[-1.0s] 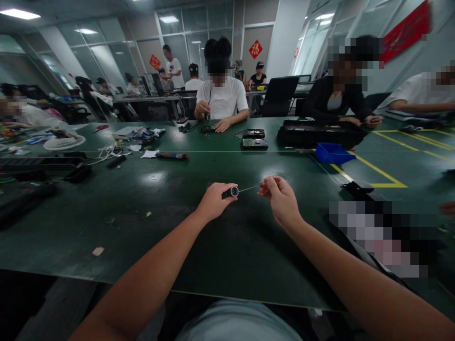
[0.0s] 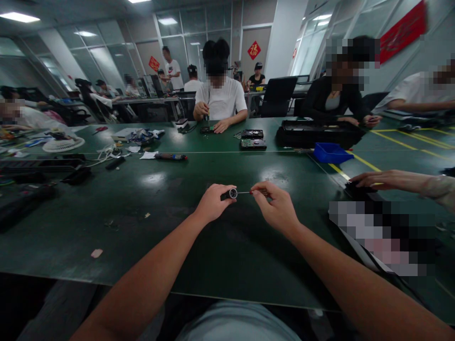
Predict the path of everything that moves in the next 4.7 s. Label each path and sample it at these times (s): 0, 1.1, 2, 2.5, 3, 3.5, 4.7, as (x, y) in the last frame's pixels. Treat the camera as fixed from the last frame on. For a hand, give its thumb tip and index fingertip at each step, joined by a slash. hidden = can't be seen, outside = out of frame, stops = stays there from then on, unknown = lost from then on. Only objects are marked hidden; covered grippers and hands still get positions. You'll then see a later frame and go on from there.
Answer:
right hand: (254, 190)/(251, 193) (255, 187)/(252, 180) (264, 177)/(260, 184) (257, 185)/(254, 187) (258, 183)/(255, 186) (257, 185)/(254, 187) (262, 183)/(259, 187)

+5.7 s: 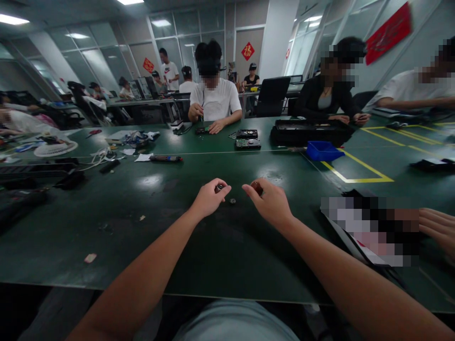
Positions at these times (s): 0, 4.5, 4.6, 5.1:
black cylindrical part with silver rim: hidden (71, 206) (91, 198) (214, 195)
left hand: (230, 187)/(228, 188) (72, 202)/(68, 195) (92, 196)/(90, 187) (216, 203)/(223, 190)
right hand: (244, 186)/(250, 193) (240, 191)/(239, 194) (240, 191)/(239, 194) (237, 197)/(239, 201)

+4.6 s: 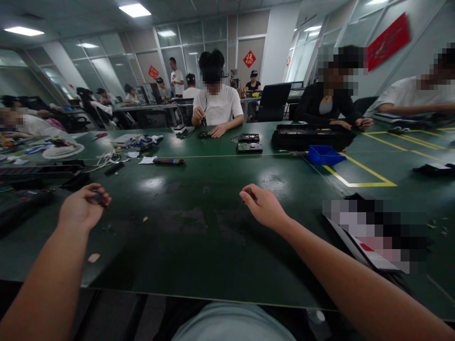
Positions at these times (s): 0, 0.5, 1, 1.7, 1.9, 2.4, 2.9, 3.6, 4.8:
black cylindrical part with silver rim: (97, 198) (216, 197) (226, 200) stops
left hand: (98, 197)/(97, 188) (218, 205)/(224, 192) (229, 205)/(234, 195) stops
right hand: (242, 193)/(241, 196) (239, 199)/(240, 203) (246, 192)/(244, 195) (253, 186)/(250, 187) (249, 187)/(250, 192) (248, 193)/(246, 195) (255, 183)/(251, 185) (256, 185)/(253, 186) (251, 186)/(251, 188)

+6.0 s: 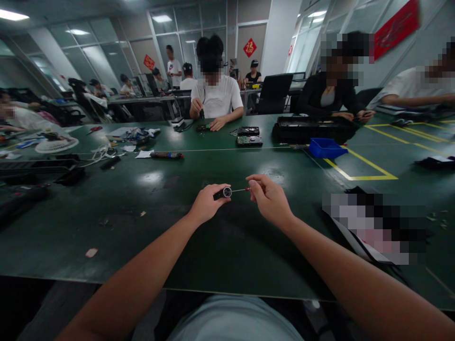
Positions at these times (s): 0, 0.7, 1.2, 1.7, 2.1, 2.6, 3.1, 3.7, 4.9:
right hand: (251, 181)/(245, 182) (251, 183)/(246, 172) (249, 181)/(246, 175) (250, 183)/(245, 179) (247, 185)/(248, 178) (251, 183)/(251, 182) (253, 179)/(250, 181) (257, 176)/(254, 181) (254, 182)/(251, 184)

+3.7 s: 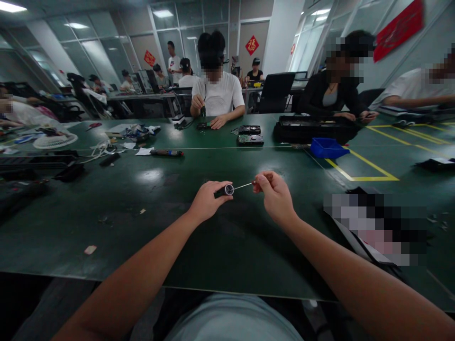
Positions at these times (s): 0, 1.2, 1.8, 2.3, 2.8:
black cylindrical part with silver rim: (225, 190) (225, 192) (222, 190) (214, 178) (227, 191)
left hand: (232, 197)/(232, 183) (231, 199)/(232, 187) (229, 196)/(229, 184) (221, 175)/(223, 178) (232, 195)/(232, 190)

